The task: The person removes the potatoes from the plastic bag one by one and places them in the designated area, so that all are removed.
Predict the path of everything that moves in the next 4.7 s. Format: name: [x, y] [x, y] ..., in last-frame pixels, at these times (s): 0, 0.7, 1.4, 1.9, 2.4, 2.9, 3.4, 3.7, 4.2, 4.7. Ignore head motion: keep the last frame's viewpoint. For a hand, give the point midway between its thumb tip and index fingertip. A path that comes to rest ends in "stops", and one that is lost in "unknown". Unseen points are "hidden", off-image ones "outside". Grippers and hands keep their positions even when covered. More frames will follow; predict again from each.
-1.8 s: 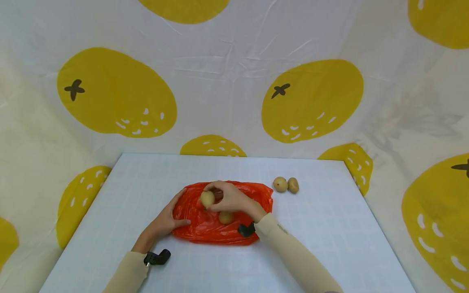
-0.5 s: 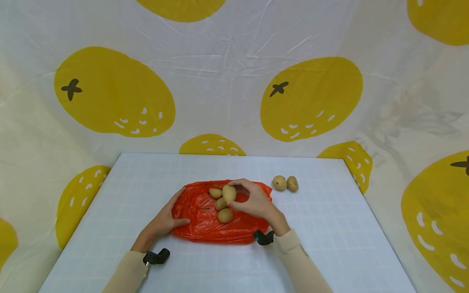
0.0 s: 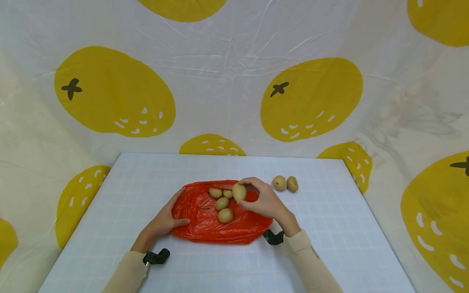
yellow-brown potato: [239, 192] [260, 186] [279, 185] [290, 187] [300, 187] [307, 187] [306, 187] [305, 186] stops
right hand: [237, 195] [260, 188] [281, 188] [290, 189] [300, 188] [307, 187] [306, 186] [306, 186] stops

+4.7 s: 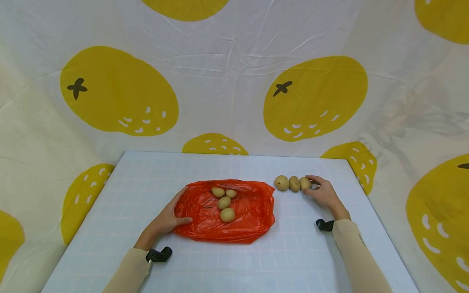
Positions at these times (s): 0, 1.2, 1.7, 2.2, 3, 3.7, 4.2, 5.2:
right hand: [306, 184] [308, 183] [301, 180] [286, 179] [269, 181] [247, 187] [233, 194] [219, 212]

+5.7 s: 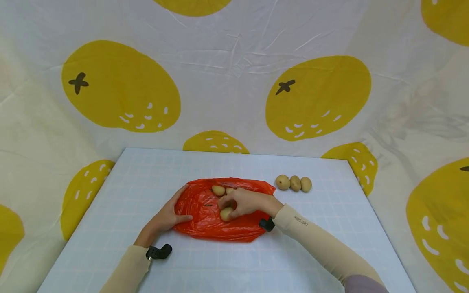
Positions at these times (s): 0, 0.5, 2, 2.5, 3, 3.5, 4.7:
yellow-brown potato: [227, 214] [225, 217] [225, 204] [228, 195] [236, 192] [249, 187] [281, 190]
right hand: [222, 215] [221, 220] [224, 206] [229, 197] [236, 194] [249, 189] [281, 191]

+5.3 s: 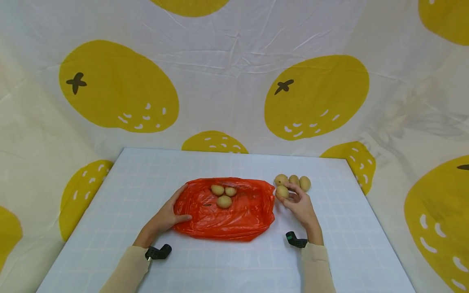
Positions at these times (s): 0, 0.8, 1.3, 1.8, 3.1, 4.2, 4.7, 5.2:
right hand: [282, 193] [283, 196] [282, 196] [282, 194] [284, 194] [261, 181] [236, 188] [221, 196]

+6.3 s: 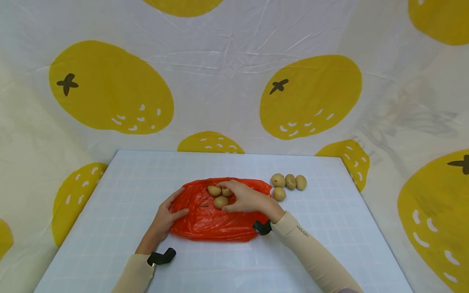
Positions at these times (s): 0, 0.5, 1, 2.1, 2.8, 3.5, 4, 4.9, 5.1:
yellow-brown potato: [221, 202] [221, 202] [221, 203] [219, 207] [218, 209] [218, 209] [219, 204] [234, 196] [238, 194]
right hand: [218, 199] [218, 199] [219, 203] [216, 209] [215, 211] [216, 212] [218, 207] [234, 198] [238, 198]

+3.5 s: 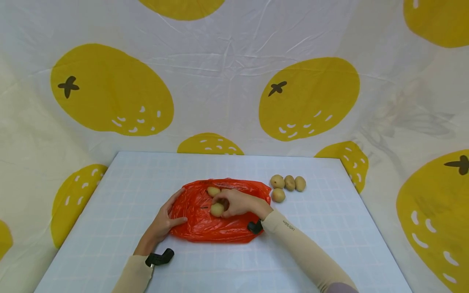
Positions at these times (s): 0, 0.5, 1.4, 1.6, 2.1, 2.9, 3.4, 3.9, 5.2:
yellow-brown potato: [218, 210] [219, 205] [234, 196] [238, 195] [253, 190] [277, 184] [283, 186] [287, 187] [291, 193]
right hand: [216, 213] [217, 207] [233, 199] [237, 199] [253, 194] [276, 188] [284, 187] [288, 189] [292, 194]

